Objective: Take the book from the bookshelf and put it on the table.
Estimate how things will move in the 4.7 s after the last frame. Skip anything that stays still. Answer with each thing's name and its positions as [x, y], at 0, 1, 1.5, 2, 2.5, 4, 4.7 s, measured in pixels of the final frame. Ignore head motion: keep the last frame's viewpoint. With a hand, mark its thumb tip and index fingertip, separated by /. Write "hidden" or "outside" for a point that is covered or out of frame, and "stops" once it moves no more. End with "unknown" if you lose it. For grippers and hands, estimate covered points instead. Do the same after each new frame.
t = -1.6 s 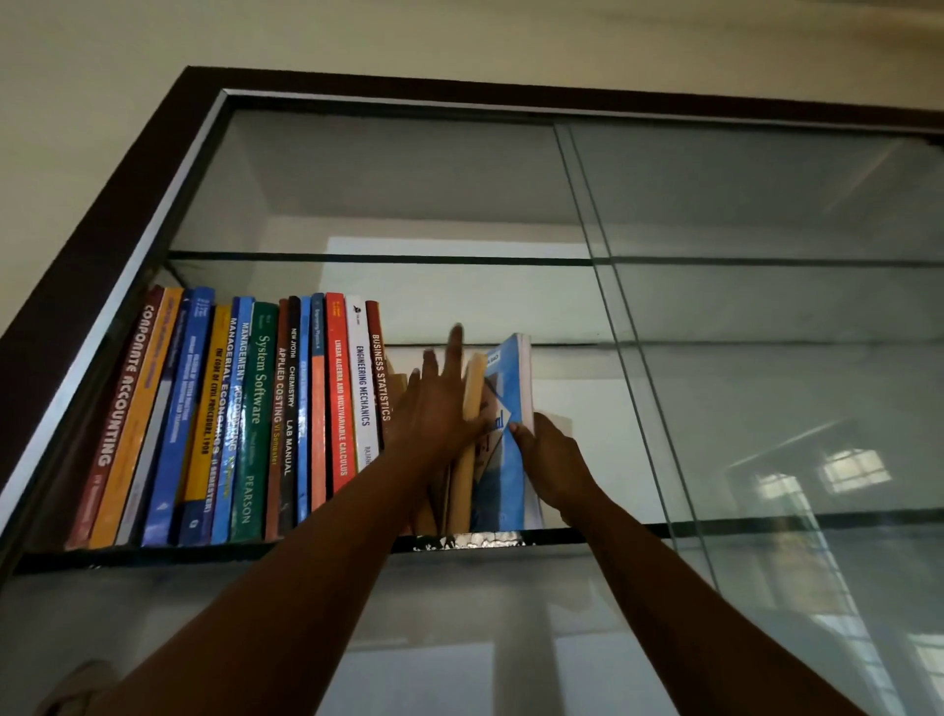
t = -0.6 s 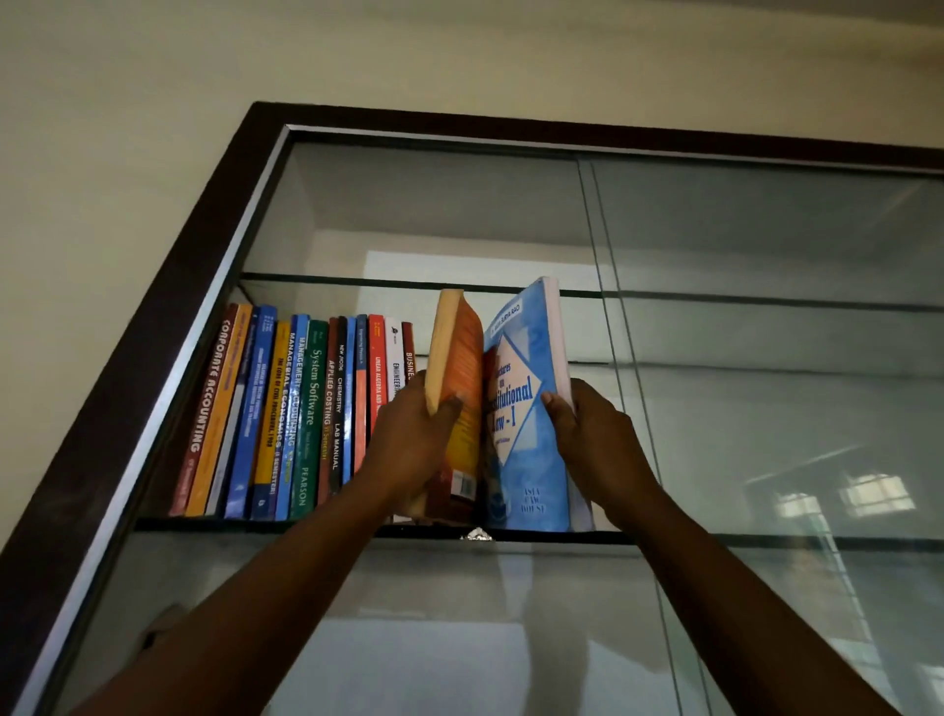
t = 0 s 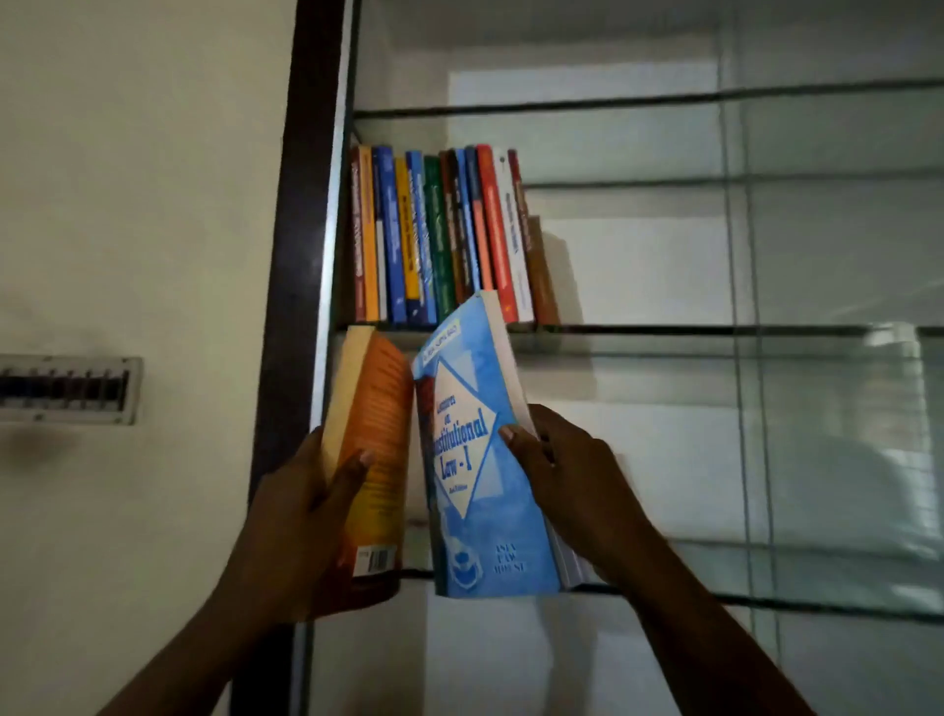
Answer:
light blue Constitutional Law book: [481, 450] outside outside outside outside hidden hidden
orange Alchemist paperback: [366, 465] hidden outside outside outside outside outside
right hand: [490, 426]/[482, 428] outside outside outside outside [386, 526]/[370, 516] [538, 255]/[546, 244]

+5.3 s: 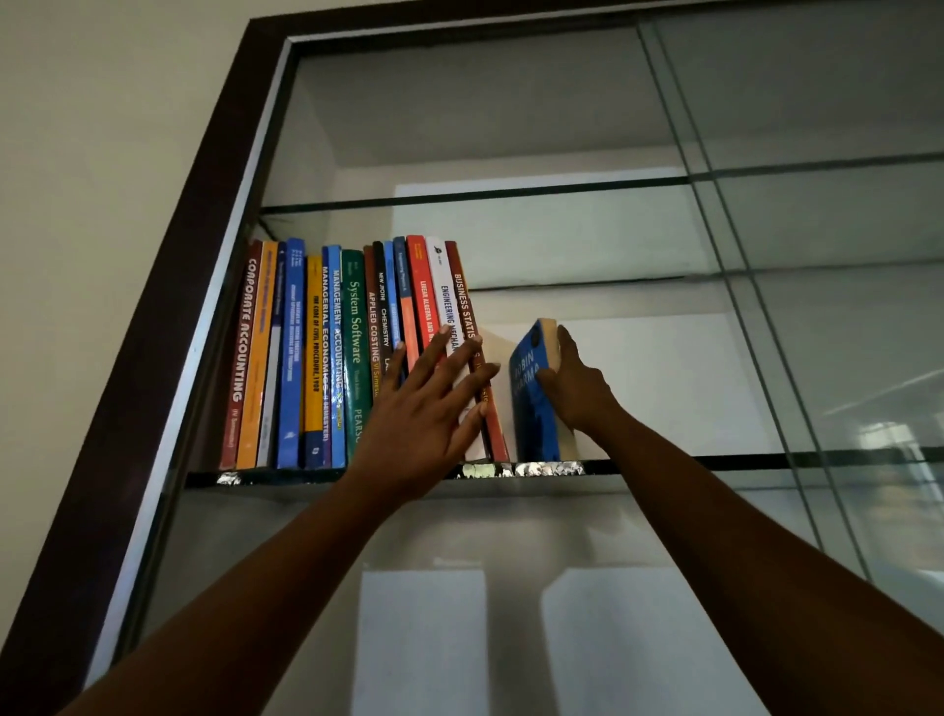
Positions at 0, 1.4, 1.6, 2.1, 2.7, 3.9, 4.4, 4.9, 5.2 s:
blue Robin Sharma paperback: [538, 391] [577, 341] [576, 295] [376, 246] hidden hidden hidden hidden hidden
yellow and red Business Statistics book: [474, 343] [528, 282] [495, 265] [121, 264] hidden hidden hidden hidden hidden
left hand: [488, 397]/[489, 355] [532, 326]/[518, 268] [493, 270]/[467, 205] outside/[26, 181] unknown
right hand: [536, 367]/[564, 322] [583, 346]/[599, 345] [587, 301]/[605, 297] [386, 276]/[451, 241] unknown

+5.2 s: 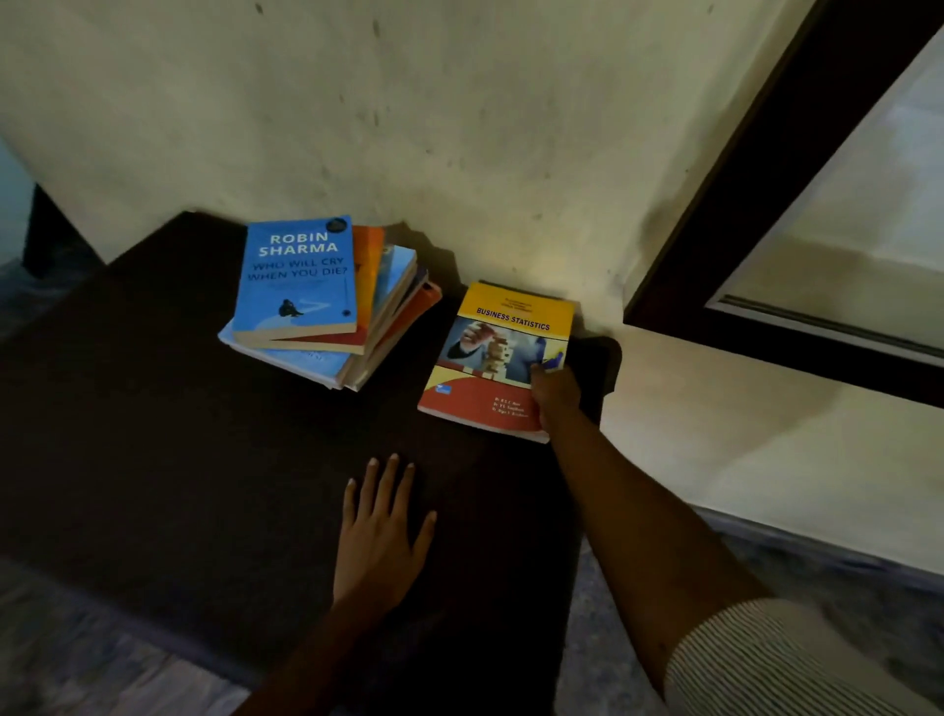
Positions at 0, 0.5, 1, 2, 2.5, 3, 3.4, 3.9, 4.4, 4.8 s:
yellow and red Business Statistics book: [499, 359] [501, 380] stops
left hand: [431, 512]/[406, 461] [435, 493]/[417, 450] outside unknown
right hand: [531, 364]/[541, 374] [569, 415]/[577, 395] outside unknown

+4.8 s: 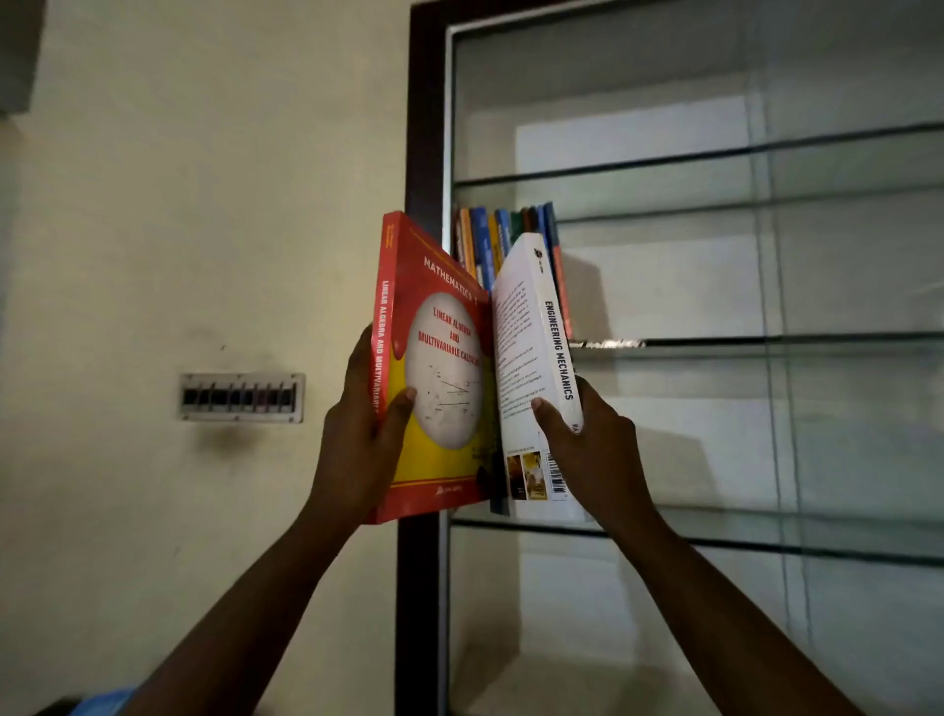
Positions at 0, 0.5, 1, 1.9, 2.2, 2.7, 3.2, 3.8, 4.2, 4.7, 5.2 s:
Engineering Mechanics book: [534, 376] outside outside outside outside outside outside stops
red and yellow Mathematics book: [431, 369] outside outside outside outside outside outside outside outside outside outside
left hand: [414, 387]/[379, 321] outside/[94, 696] outside outside outside outside outside outside outside outside outside
right hand: [540, 400]/[552, 366] outside/[369, 684] outside outside outside outside outside outside outside outside outside

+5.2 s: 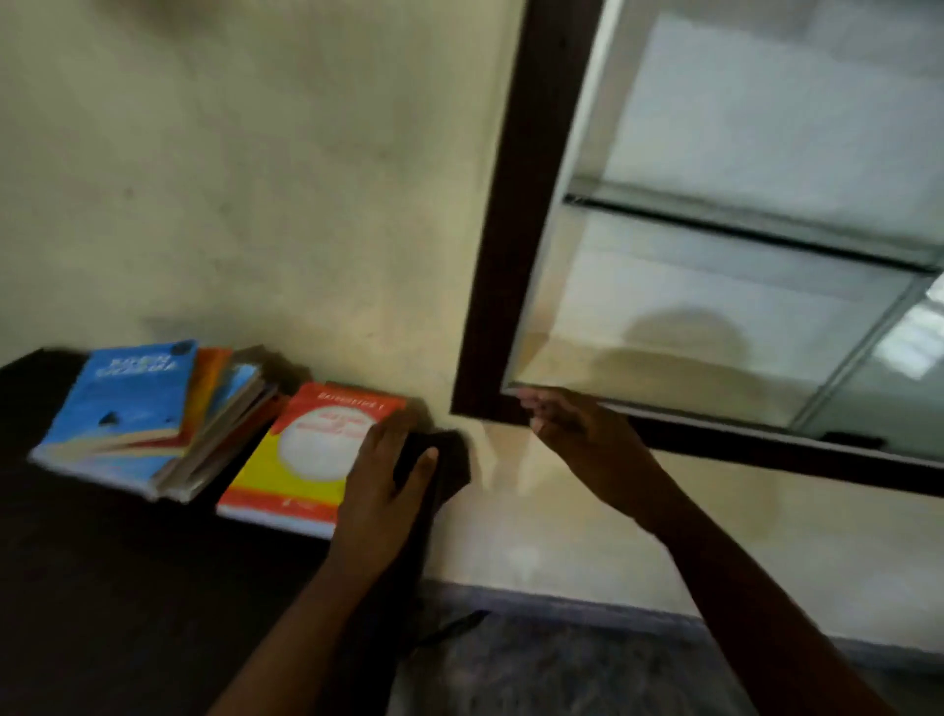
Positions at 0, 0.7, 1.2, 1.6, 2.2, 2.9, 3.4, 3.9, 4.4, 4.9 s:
navy and orange Engineering Physics book: hidden outside outside outside outside outside outside [887, 166] [373, 585] [243, 704]
blue Engineering Chemistry book with black lab manual: hidden outside outside outside outside outside outside [603, 163] [217, 681] outside
left hand: [436, 452]/[424, 411] outside outside outside outside outside outside [465, 197]/[483, 116] outside/[121, 697] outside
right hand: [527, 423]/[513, 394] outside outside outside outside outside outside [832, 198]/[803, 159] [421, 515]/[420, 472] [303, 641]/[318, 579]

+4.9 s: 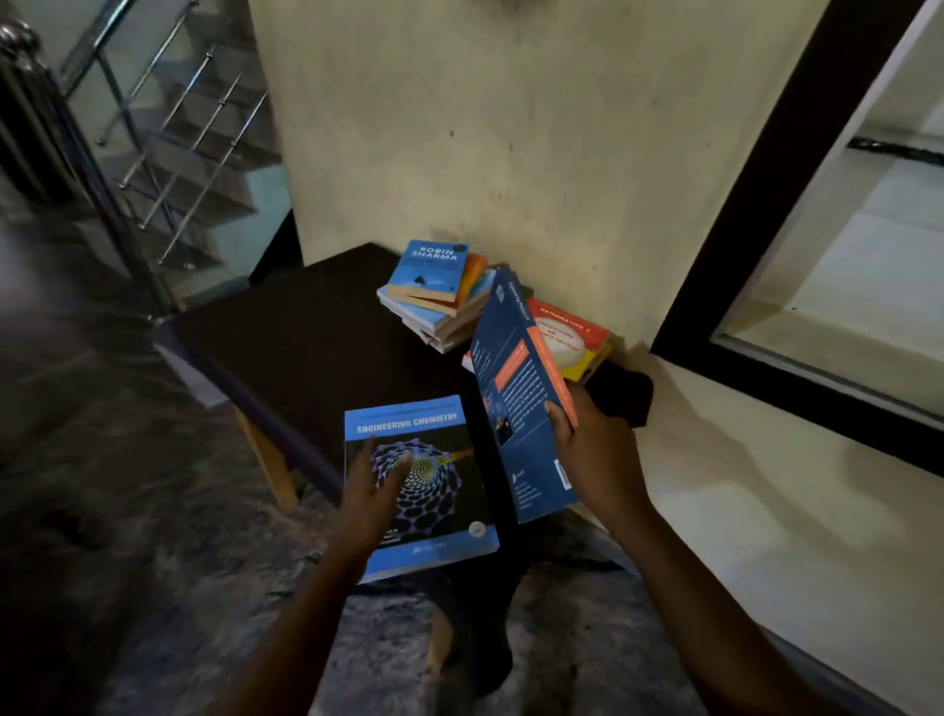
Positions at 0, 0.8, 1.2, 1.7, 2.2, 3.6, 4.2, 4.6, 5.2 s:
navy and orange Engineering Physics book: [524, 396] [508, 426] [538, 342] [545, 331] [545, 331] [545, 331] hidden hidden hidden
blue Engineering Chemistry book with black lab manual: [419, 484] [394, 470] [423, 468] [425, 472] [436, 413] [529, 319] [529, 319] hidden hidden
left hand: [420, 444]/[395, 438] [447, 400]/[466, 412] [372, 445]/[373, 439] [381, 477]/[371, 508] [387, 423]/[383, 425] [484, 443]/[471, 412] [876, 109]/[882, 51] outside outside
right hand: [540, 406]/[552, 382] [562, 432]/[563, 417] [544, 370]/[553, 379] [465, 467]/[466, 462] [472, 404]/[463, 407] [559, 400]/[548, 389] outside outside outside

